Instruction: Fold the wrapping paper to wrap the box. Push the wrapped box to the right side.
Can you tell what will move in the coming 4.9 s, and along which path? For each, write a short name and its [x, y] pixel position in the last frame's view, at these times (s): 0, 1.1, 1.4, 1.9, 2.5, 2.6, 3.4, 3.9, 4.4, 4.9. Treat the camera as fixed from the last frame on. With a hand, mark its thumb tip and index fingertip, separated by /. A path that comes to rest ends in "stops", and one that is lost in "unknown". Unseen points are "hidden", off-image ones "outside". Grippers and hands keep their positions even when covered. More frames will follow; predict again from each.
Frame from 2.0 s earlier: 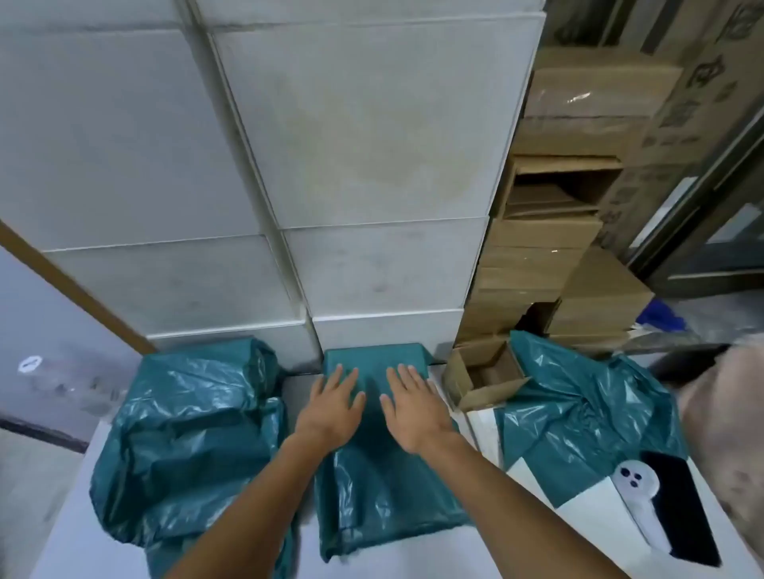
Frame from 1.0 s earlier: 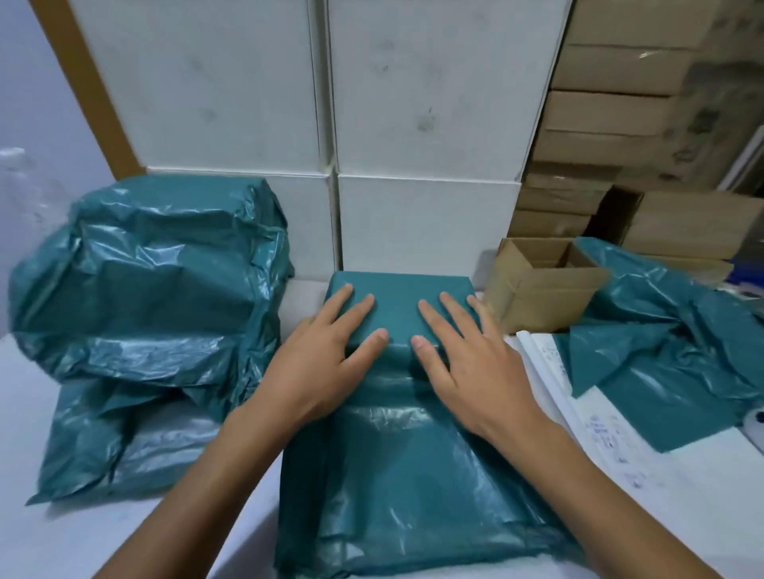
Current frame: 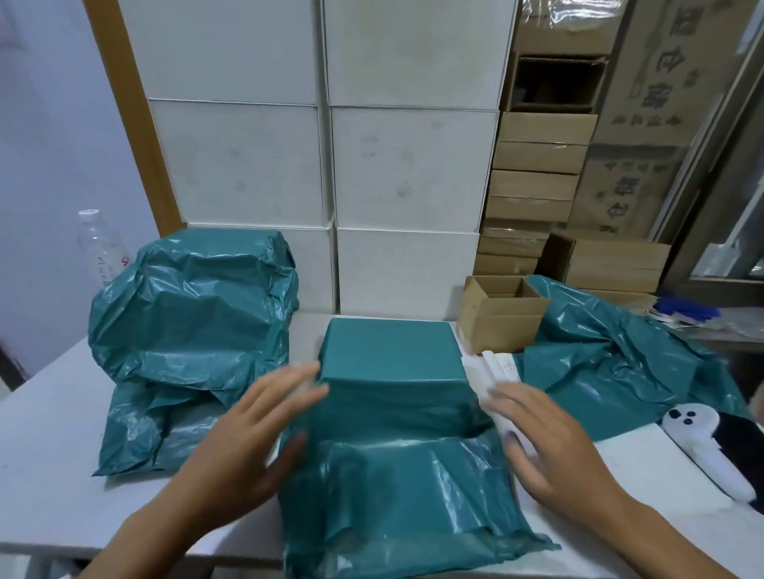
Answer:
box in teal plastic wrap: [394, 406] [394, 362] [390, 362] [396, 394] [404, 400] [401, 401] [390, 401] [389, 401] [391, 405] [385, 325]
left hand: [312, 438]/[330, 385] [322, 298]/[338, 307] [319, 299]/[328, 314] [328, 332]/[313, 343] [399, 350]/[396, 340] [399, 351]/[395, 340] [337, 344]/[350, 355] [336, 339]/[356, 354] [365, 354]/[366, 330] [365, 306]/[361, 287]
right hand: [507, 431]/[483, 397] [472, 308]/[453, 306] [453, 313]/[444, 322] [455, 345]/[468, 349] [454, 327]/[455, 304] [413, 339]/[412, 341] [439, 344]/[427, 355] [434, 342]/[425, 357] [420, 366]/[420, 344] [404, 314]/[411, 298]

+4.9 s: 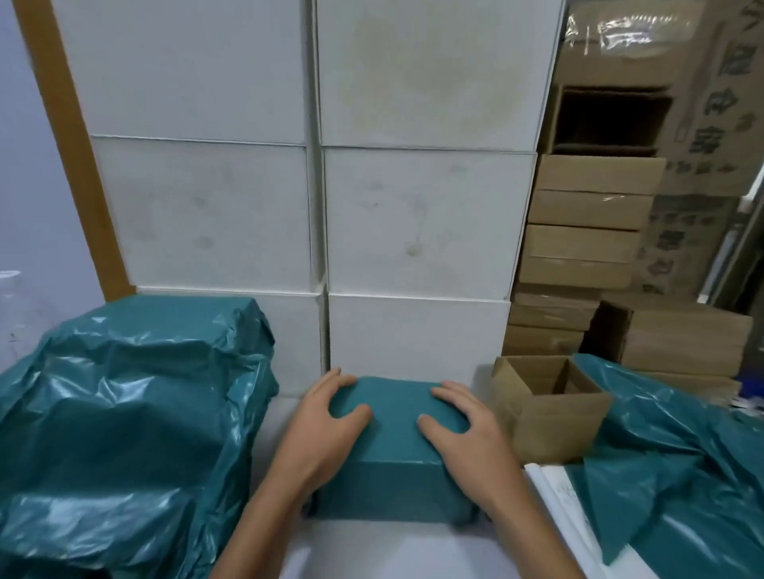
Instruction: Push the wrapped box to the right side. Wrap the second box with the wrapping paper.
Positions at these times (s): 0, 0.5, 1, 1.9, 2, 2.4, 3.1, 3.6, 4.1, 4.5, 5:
box in teal plastic wrap: [394, 449] [386, 395] [389, 406] outside stops
box in teal plastic wrap: [137, 412] [137, 412] [137, 412] [137, 412] [137, 412] [187, 394] [293, 407] [397, 545] [388, 539] [389, 538] [392, 555]
left hand: [364, 406]/[359, 376] [345, 352]/[351, 345] [327, 382]/[348, 368] [247, 326]/[270, 314] [176, 299]/[199, 278] [37, 330]/[78, 358] [139, 341]/[171, 397] outside outside/[339, 478] outside/[259, 542] outside
right hand: [419, 419]/[427, 392] [424, 379]/[424, 361] [457, 364]/[438, 370] [384, 354]/[385, 341] [347, 343]/[349, 327] [229, 325]/[217, 340] [374, 351]/[340, 379] [507, 542]/[475, 557] [441, 557]/[449, 480] outside/[509, 470] outside/[492, 493]

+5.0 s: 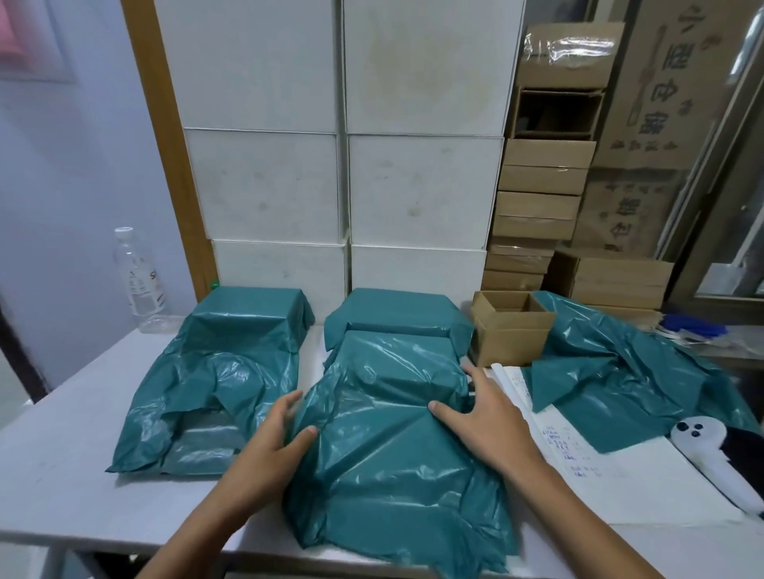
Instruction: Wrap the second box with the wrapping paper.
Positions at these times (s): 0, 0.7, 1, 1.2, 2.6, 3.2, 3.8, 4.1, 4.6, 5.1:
box in teal plastic wrap: [396, 412] [397, 399] [399, 399] [397, 400] [406, 380] [401, 400] [406, 410] [403, 418] stops
left hand: [317, 428]/[314, 393] [370, 414]/[379, 352] [358, 419]/[367, 356] [353, 421]/[360, 360] [346, 337]/[361, 338] [348, 336]/[349, 339] [391, 360]/[392, 351] [394, 371]/[381, 374] [388, 365]/[380, 372] [349, 365]/[369, 371]
right hand: [431, 400]/[458, 359] [415, 415]/[419, 355] [436, 425]/[438, 364] [438, 426]/[440, 360] [471, 336]/[457, 336] [449, 351]/[440, 351] [445, 358]/[443, 354] [461, 363]/[478, 344] [433, 366]/[428, 379] [432, 356]/[424, 369]

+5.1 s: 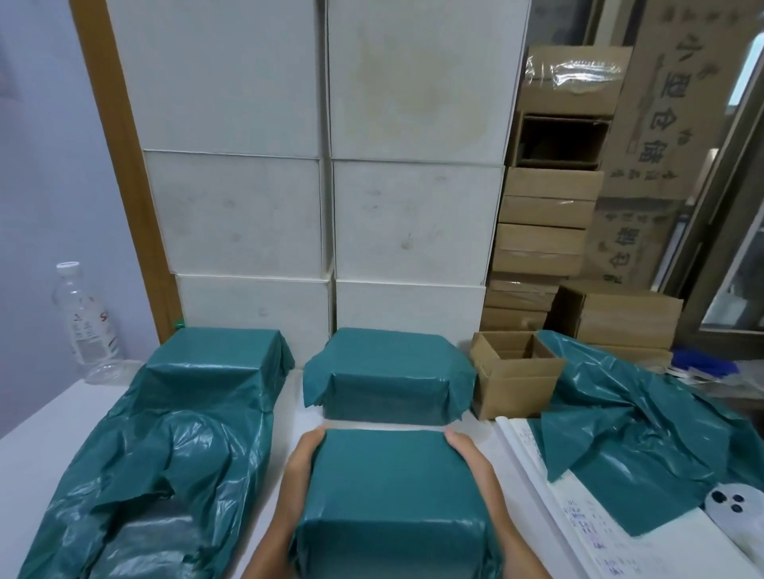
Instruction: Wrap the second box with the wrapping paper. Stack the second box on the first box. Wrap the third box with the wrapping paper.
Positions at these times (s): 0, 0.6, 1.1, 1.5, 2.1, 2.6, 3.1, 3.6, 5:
box in teal plastic wrap: [394, 501] [395, 337] [393, 331] [398, 325] [395, 331] stops
box in teal plastic wrap: [185, 424] [185, 424] [185, 424] [185, 424] [185, 424] [244, 405] [247, 427] [331, 445] [401, 460]
left hand: [333, 434]/[357, 444] [340, 291]/[347, 306] [336, 276]/[340, 300] [335, 297]/[352, 287] [267, 295]/[281, 288] [157, 363]/[146, 358] [134, 401]/[138, 396] [235, 464]/[233, 451] [345, 496]/[367, 421]
right hand: [431, 420]/[422, 435] [427, 291]/[422, 304] [439, 293]/[448, 310] [443, 286]/[440, 302] [334, 291]/[323, 285] [236, 360]/[270, 341] [248, 389]/[277, 362] [371, 454]/[394, 414] [442, 505]/[453, 424]

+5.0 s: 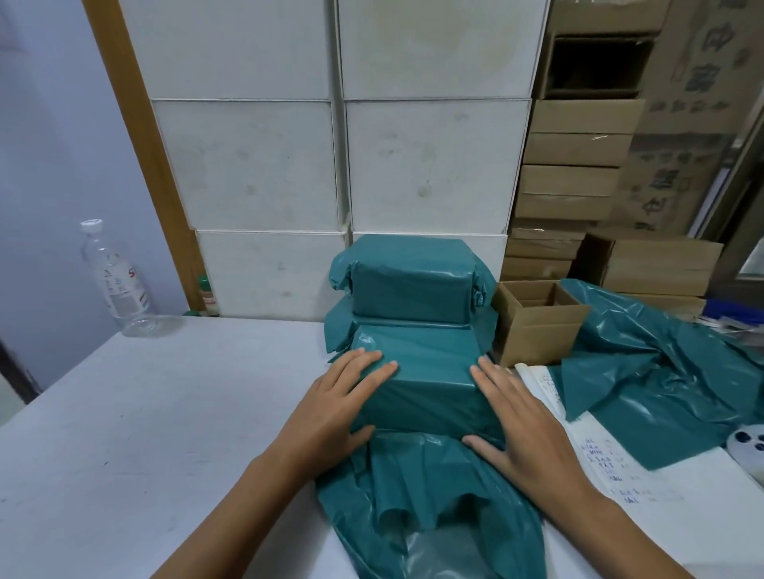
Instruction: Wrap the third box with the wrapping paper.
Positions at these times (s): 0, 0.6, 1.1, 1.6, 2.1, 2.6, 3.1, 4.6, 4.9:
box in teal plastic wrap: [420, 406] [421, 410] [423, 429] [422, 381] [419, 403] [430, 419] [423, 433] [428, 299] [420, 235]
left hand: [368, 430]/[387, 362] [328, 546]/[366, 525] [337, 507]/[349, 496] [358, 331]/[360, 348] [369, 340]/[360, 357] [363, 349]/[366, 326] [405, 370]/[405, 368] [361, 206]/[372, 218] [363, 164]/[366, 173]
right hand: [461, 438]/[472, 365] [538, 572]/[491, 539] [519, 493]/[501, 473] [478, 342]/[464, 335] [463, 352]/[462, 354] [460, 353]/[471, 345] [429, 349]/[432, 344] [478, 219]/[464, 227] [459, 170]/[454, 176]

